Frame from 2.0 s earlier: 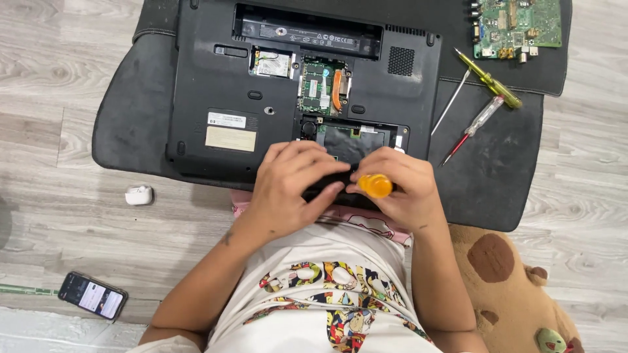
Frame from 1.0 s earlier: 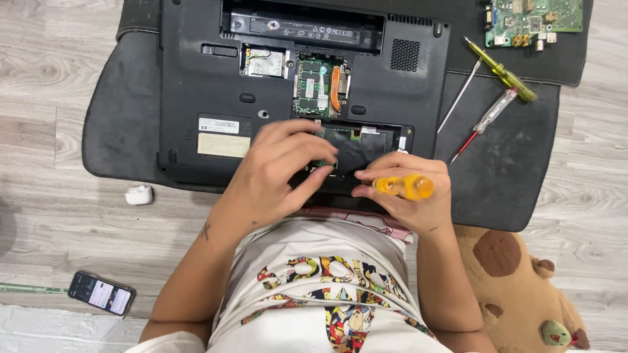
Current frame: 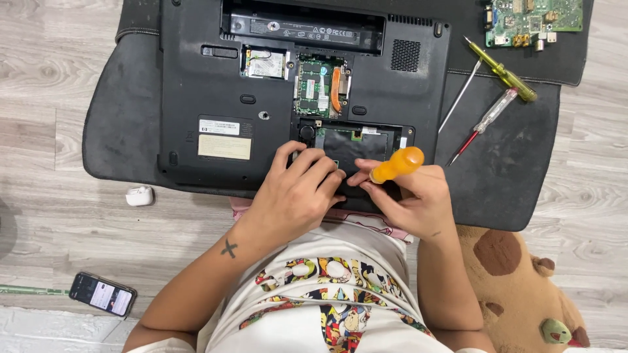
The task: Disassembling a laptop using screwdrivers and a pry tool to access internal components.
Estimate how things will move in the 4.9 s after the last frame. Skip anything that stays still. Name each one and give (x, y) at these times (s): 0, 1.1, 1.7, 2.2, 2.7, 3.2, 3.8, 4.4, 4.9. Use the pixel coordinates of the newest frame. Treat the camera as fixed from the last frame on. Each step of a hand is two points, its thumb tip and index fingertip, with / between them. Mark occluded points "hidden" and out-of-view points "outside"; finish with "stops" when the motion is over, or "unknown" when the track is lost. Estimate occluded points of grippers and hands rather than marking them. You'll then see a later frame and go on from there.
black laptop: (301, 96) (300, 103) (300, 110) (299, 102) (307, 110) (309, 104) (311, 106) stops
orange-handled screwdriver: (388, 170) (572, 179) (491, 196) (491, 200) (513, 197) (510, 194) (541, 181) (552, 184) (538, 203)
left hand: (341, 190)/(340, 174) (347, 198)/(345, 172) (352, 207)/(350, 175) (219, 206)/(221, 149) (159, 203)/(123, 117) (139, 153)/(141, 140) (121, 138)/(129, 123) (103, 121)/(125, 130) (108, 112)/(123, 145)
right hand: (365, 183)/(368, 177) (510, 176)/(509, 172) (417, 206)/(466, 166) (420, 203)/(472, 166) (446, 197)/(485, 162) (445, 198)/(486, 161) (466, 196)/(506, 153) (468, 188)/(514, 151) (465, 205)/(513, 159)

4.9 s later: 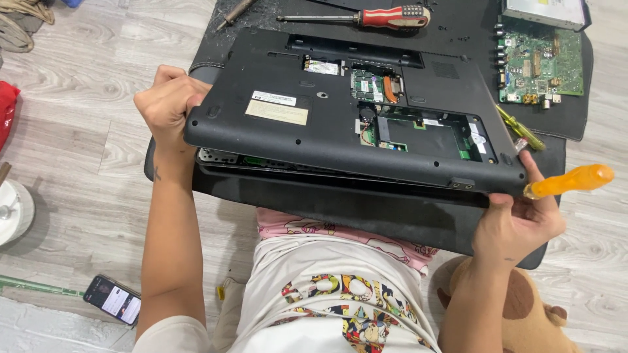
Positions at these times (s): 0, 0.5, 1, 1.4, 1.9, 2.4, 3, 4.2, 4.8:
black laptop: (358, 111) (357, 109) (359, 111) (360, 111) (360, 111) (360, 107) (354, 105) (329, 104) (310, 103)
orange-handled screwdriver: (551, 185) (544, 195) (542, 198) (541, 198) (537, 199) (538, 197) (553, 186) hidden (526, 152)
left hand: (211, 86)/(212, 114) (211, 87)/(216, 114) (218, 116)/(217, 107) (201, 164)/(207, 117) (210, 171)/(225, 127) (213, 158)/(210, 113) (203, 115)/(184, 100) (155, 111)/(169, 86) (139, 117)/(149, 86)
right hand: (490, 188)/(525, 156) (493, 183)/(525, 158) (488, 184)/(526, 159) (484, 186)/(525, 159) (483, 189)/(525, 159) (488, 190)/(526, 157) (496, 180)/(517, 177) (533, 187)/(537, 169) (538, 181)/(543, 161)

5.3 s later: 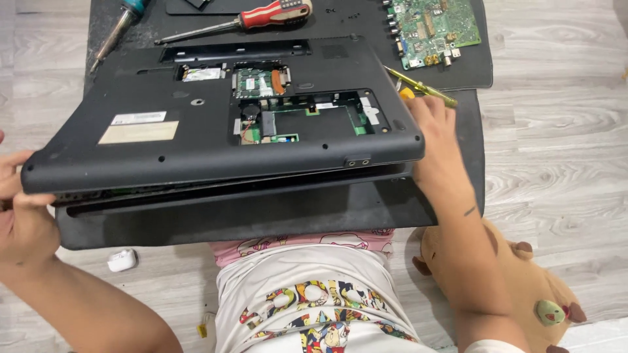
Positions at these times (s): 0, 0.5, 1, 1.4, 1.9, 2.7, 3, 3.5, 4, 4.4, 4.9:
black laptop: (231, 118) (221, 115) (208, 114) (223, 116) (225, 116) (225, 117) (224, 117) (223, 120) (229, 119) stops
metal pry tool: hidden (476, 138) (421, 189) (297, 152) (298, 153) (302, 155) (302, 156) (309, 152) (464, 201) (418, 223) (399, 227)
left hand: (43, 183)/(50, 198) (12, 175)/(31, 192) (29, 163)/(6, 130) (56, 171)/(24, 133) (69, 183)/(26, 135) (59, 196)/(29, 131) (68, 194)/(23, 127) (60, 182)/outside (53, 185)/outside (59, 187)/(17, 138) (59, 187)/(21, 135)
right hand: (402, 134)/(393, 105) (465, 124)/(472, 121) (384, 171)/(386, 167) (257, 168)/(252, 130) (259, 154)/(253, 122) (261, 155)/(254, 123) (261, 155)/(253, 123) (263, 162)/(255, 129) (454, 210)/(462, 195) (392, 212)/(395, 218) (375, 217)/(379, 223)

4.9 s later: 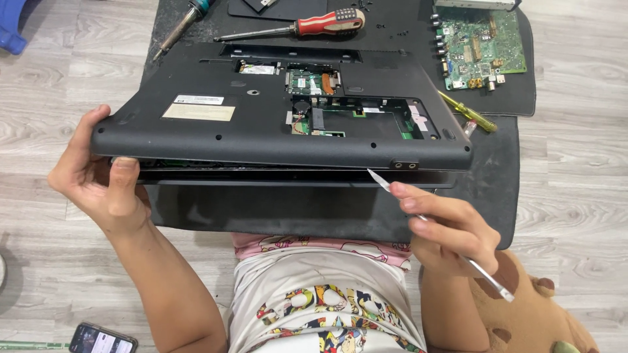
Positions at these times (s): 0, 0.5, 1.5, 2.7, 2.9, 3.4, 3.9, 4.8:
black laptop: (285, 114) (283, 114) (284, 115) (279, 115) (279, 115) (273, 117) (272, 120) (268, 121)
metal pry tool: (440, 233) (440, 231) (435, 233) (472, 236) (472, 237) (462, 241) (493, 247) (520, 218)
left hand: (131, 156)/(105, 107) (131, 157)/(105, 107) (131, 157)/(106, 108) (125, 158)/(99, 109) (126, 158)/(99, 108) (121, 161)/(94, 113) (120, 162)/(95, 113) (122, 165)/(92, 121)
right hand: (415, 221)/(420, 227) (408, 214)/(423, 224) (404, 210)/(416, 224) (443, 221)/(453, 227) (438, 218)/(456, 231) (427, 219)/(446, 234) (464, 223)/(478, 238) (496, 209)/(519, 218)

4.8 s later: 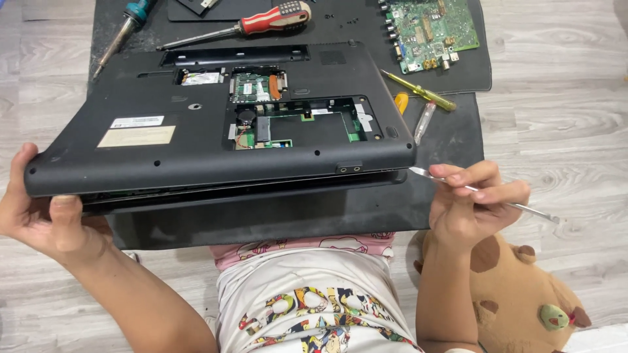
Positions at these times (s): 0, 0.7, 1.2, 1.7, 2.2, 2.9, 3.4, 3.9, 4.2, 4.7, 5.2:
black laptop: (226, 125) (221, 126) (220, 127) (216, 127) (220, 127) (213, 108) stops
metal pry tool: (485, 194) (476, 189) (474, 193) (470, 200) (476, 191) (449, 159) (475, 167) (422, 149) hidden hidden hidden
left hand: (67, 194)/(27, 152) (67, 199)/(27, 162) (65, 196)/(32, 158) (62, 196)/(26, 163) (62, 196)/(26, 163) (18, 169)/(16, 148) (16, 165)/(16, 146) (16, 164)/(15, 144) (20, 168)/(20, 149) stops
right hand: (461, 188)/(484, 195) (456, 186)/(479, 191) (449, 193)/(477, 196) (421, 188)/(447, 199) (432, 177)/(456, 185) (468, 170)/(451, 140) (440, 145)/(427, 129) (454, 142)/(442, 122) (459, 138)/(427, 111) (448, 137)/(430, 125) (460, 139)/(424, 121)

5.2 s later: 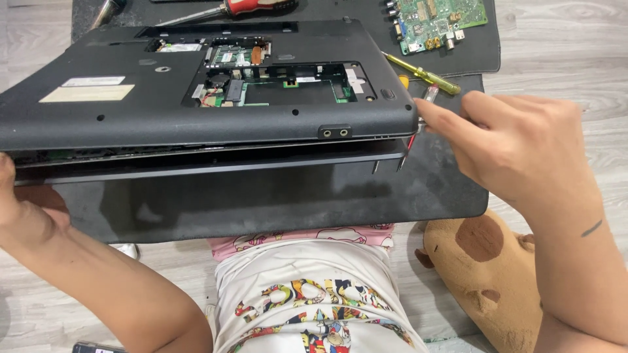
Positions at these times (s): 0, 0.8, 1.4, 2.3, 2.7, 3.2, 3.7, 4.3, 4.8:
black laptop: (206, 98) (201, 103) (207, 99) (193, 105) (192, 104) (188, 108) (188, 111) (207, 114) (204, 116)
metal pry tool: hidden hidden hidden hidden hidden hidden hidden (402, 154) (410, 138)
left hand: (7, 160)/(7, 141) (9, 170)/(8, 149) (2, 165)/(4, 140) (25, 169)/outside (30, 172)/outside (24, 174)/outside (19, 194)/outside (299, 193)/(291, 167) (303, 180)/(288, 161)
right hand: (465, 120)/(425, 101) (419, 85)/(396, 69) (385, 113)/(385, 65) (373, 165)/(360, 113) (346, 151)/(342, 116) (345, 147)/(349, 112) (346, 153)/(352, 115) (338, 182)/(344, 149) (339, 180)/(347, 134)

